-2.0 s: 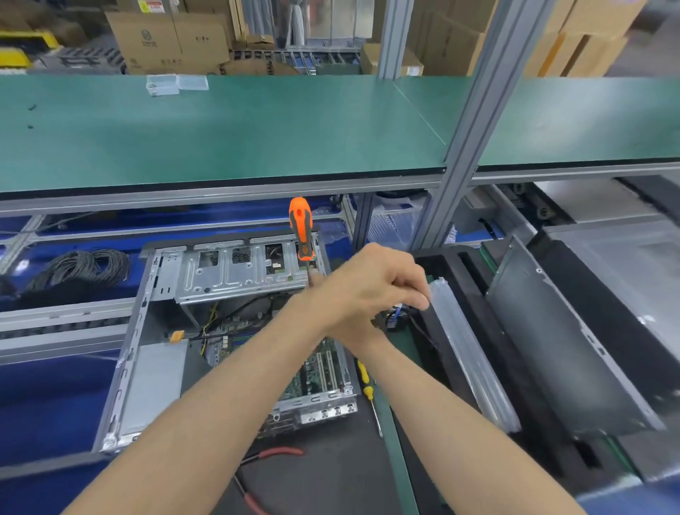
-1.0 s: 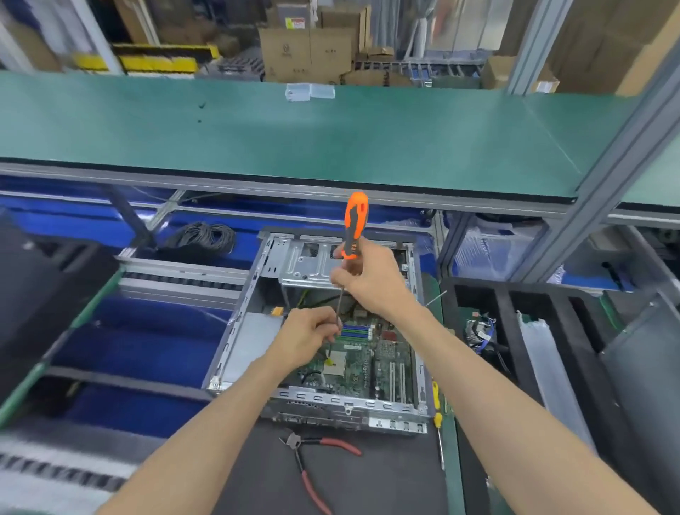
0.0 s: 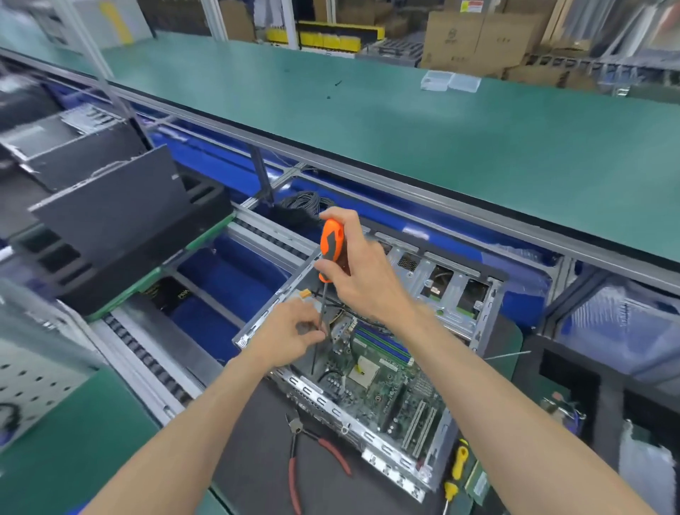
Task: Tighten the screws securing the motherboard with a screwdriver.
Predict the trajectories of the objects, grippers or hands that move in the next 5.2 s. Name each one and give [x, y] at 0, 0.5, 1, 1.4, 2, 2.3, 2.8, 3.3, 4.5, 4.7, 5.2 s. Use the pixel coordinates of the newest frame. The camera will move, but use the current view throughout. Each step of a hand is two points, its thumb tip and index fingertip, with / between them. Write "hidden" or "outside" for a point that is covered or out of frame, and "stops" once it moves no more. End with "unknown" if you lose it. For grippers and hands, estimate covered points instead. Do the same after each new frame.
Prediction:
orange and grey screwdriver: [324, 276] [307, 291] [305, 293] [305, 293] [298, 285] [307, 301] [296, 302] [300, 316] [293, 308] stops
left hand: [322, 334]/[320, 333] [311, 342]/[316, 341] [313, 342]/[316, 342] [315, 341]/[318, 342] [317, 339]/[314, 340] [317, 342]/[320, 344] [323, 319]/[319, 349] stops
right hand: [317, 256]/[321, 214] [298, 274]/[296, 231] [296, 276]/[293, 233] [298, 276]/[294, 233] [270, 270]/[290, 256] [307, 280]/[300, 274] [283, 294]/[286, 290] [261, 286]/[281, 278] [294, 295]/[277, 292] [262, 281]/[283, 272] [262, 277]/[284, 272]

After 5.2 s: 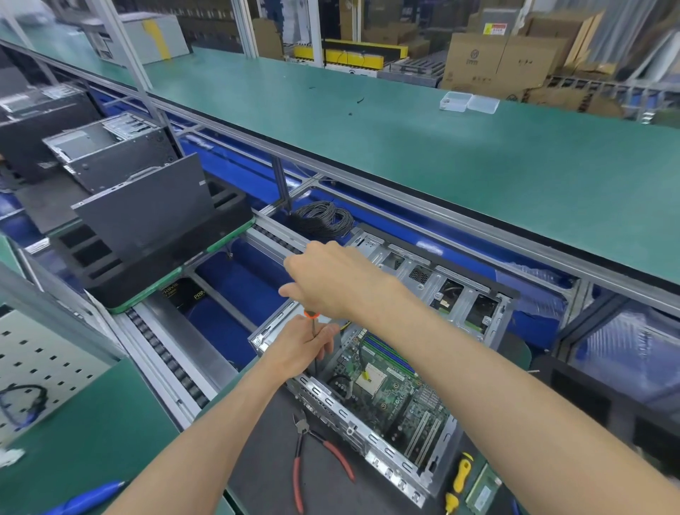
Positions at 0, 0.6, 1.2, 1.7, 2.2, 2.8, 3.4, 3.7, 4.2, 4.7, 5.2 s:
orange and grey screwdriver: [311, 314] [307, 308] [313, 310] [311, 313] [311, 310] [309, 309] [320, 311] [349, 279] [397, 254] [418, 255] [430, 248]
left hand: [335, 320]/[328, 350] [334, 321]/[327, 351] [338, 322]/[329, 353] [313, 338]/[335, 330] [323, 334]/[326, 329] [324, 338]/[318, 334] [331, 328]/[327, 331] [321, 323]/[331, 317] [374, 360]/[367, 358] [403, 382]/[405, 373] [507, 481]/[514, 458]
right hand: [283, 279]/[302, 276] [301, 293]/[290, 291] [307, 295]/[300, 291] [316, 296]/[304, 310] [298, 298]/[311, 285] [339, 350]/[323, 340] [314, 346]/[320, 353] [336, 326]/[342, 339] [374, 305]/[377, 319] [396, 306]/[402, 320] [405, 313]/[410, 326]

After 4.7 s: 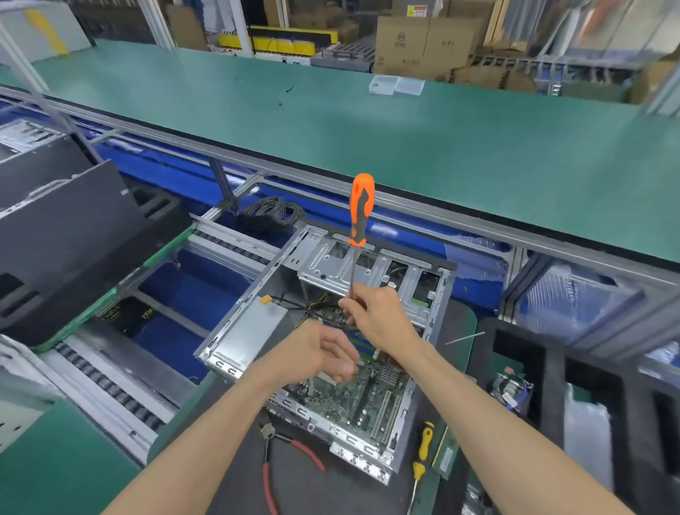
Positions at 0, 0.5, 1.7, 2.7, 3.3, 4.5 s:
orange and grey screwdriver: [357, 242] [366, 235] [366, 297] [325, 335] [326, 349] [327, 365]
left hand: [356, 370]/[357, 361] [459, 442]/[464, 419] [353, 376]/[351, 381] [352, 408]/[346, 399] [354, 423]/[356, 411] [339, 418]/[351, 418]
right hand: [342, 296]/[350, 309] [350, 301]/[357, 314] [349, 288]/[364, 289] [319, 306]/[307, 282] [325, 321]/[312, 295] [301, 341]/[321, 329]

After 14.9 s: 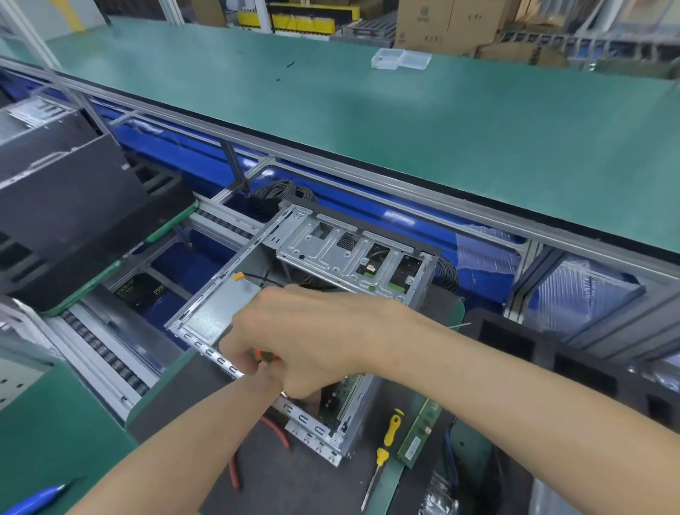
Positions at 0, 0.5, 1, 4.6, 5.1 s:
orange and grey screwdriver: [268, 359] [269, 356] [279, 357] [275, 364] [288, 338]
right hand: [286, 360]/[280, 361] [251, 369]/[252, 344] [277, 345]/[259, 346] [256, 330]/[269, 323] [289, 318]/[272, 308]

